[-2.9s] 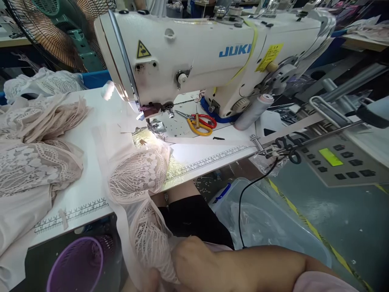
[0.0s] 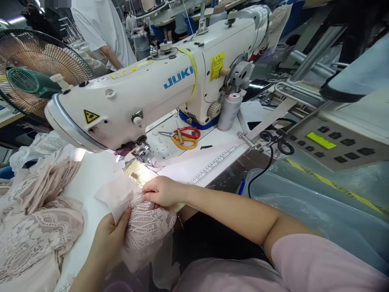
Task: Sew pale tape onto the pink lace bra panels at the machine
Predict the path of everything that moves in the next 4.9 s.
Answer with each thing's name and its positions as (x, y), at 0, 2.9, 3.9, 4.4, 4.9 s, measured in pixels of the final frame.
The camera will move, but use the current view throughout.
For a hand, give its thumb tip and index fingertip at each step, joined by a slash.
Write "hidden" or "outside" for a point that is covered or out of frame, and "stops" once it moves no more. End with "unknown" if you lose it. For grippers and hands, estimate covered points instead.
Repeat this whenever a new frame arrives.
pink lace bra panel: (141, 219) (155, 208) (144, 198) (140, 195) (138, 189)
left hand: (136, 208)/(135, 215) (146, 182)/(147, 178) (147, 182)/(150, 175) (146, 181)/(145, 171) (144, 180)/(139, 171)

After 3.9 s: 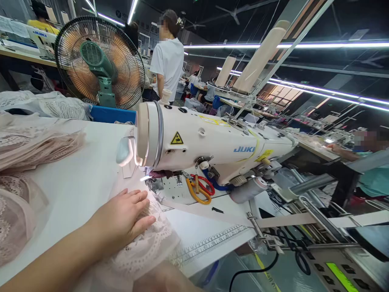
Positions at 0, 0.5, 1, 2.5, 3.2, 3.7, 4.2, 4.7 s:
pink lace bra panel: (140, 239) (138, 233) (135, 220) (118, 236) (123, 235) (115, 225) (114, 218) (124, 218)
left hand: (152, 216)/(152, 206) (149, 214)/(147, 197) (144, 209)/(140, 192) (130, 224)/(145, 225) (136, 217)/(148, 213) (133, 197)/(145, 198) (132, 185)/(144, 186) (135, 210)/(142, 214)
right hand: outside/(109, 277) outside/(106, 270) (121, 260)/(116, 251) (160, 271)/(153, 238) (146, 253)/(149, 228) (137, 233)/(144, 204) (141, 228)/(145, 206) (154, 219)/(149, 213)

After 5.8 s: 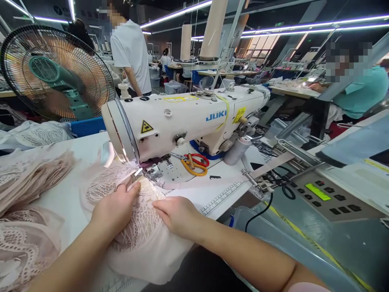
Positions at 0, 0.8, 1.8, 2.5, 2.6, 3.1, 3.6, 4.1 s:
pink lace bra panel: (134, 217) (137, 216) (139, 217) (143, 209) (142, 207) (138, 200) (137, 193) (133, 188)
left hand: (124, 197)/(137, 184) (145, 194)/(147, 190) (150, 191)/(146, 181) (153, 214)/(146, 187) (151, 215)/(143, 187) (142, 214)/(132, 185) (136, 202)/(126, 178) (131, 192)/(123, 171)

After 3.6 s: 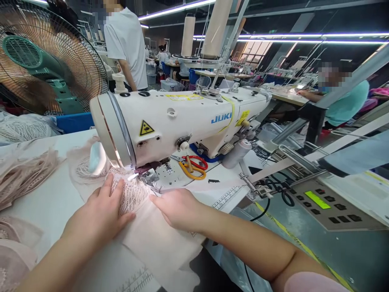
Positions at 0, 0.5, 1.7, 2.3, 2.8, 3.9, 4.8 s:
pink lace bra panel: (131, 199) (127, 193) (123, 183) (110, 179) (106, 173) (96, 162) (92, 157)
left hand: (129, 209)/(119, 181) (124, 197)/(115, 173) (122, 187)/(115, 171) (146, 229)/(153, 209) (143, 228)/(151, 223) (147, 227)/(152, 206) (139, 202)/(140, 188)
right hand: (167, 211)/(154, 200) (163, 211)/(146, 189) (159, 210)/(151, 195) (182, 229)/(175, 227) (176, 226)/(165, 220) (160, 215)/(153, 203) (148, 210)/(147, 188)

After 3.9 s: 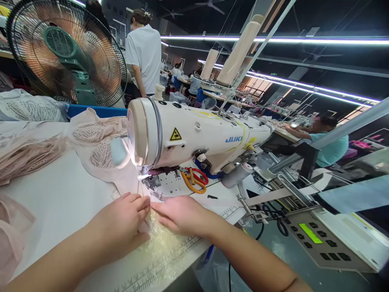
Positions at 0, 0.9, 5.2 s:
pink lace bra panel: (12, 235) (12, 235) outside
left hand: (144, 232)/(151, 211) (139, 204)/(141, 190) outside/(72, 281)
right hand: (160, 221)/(152, 208) (147, 213)/(148, 191) outside

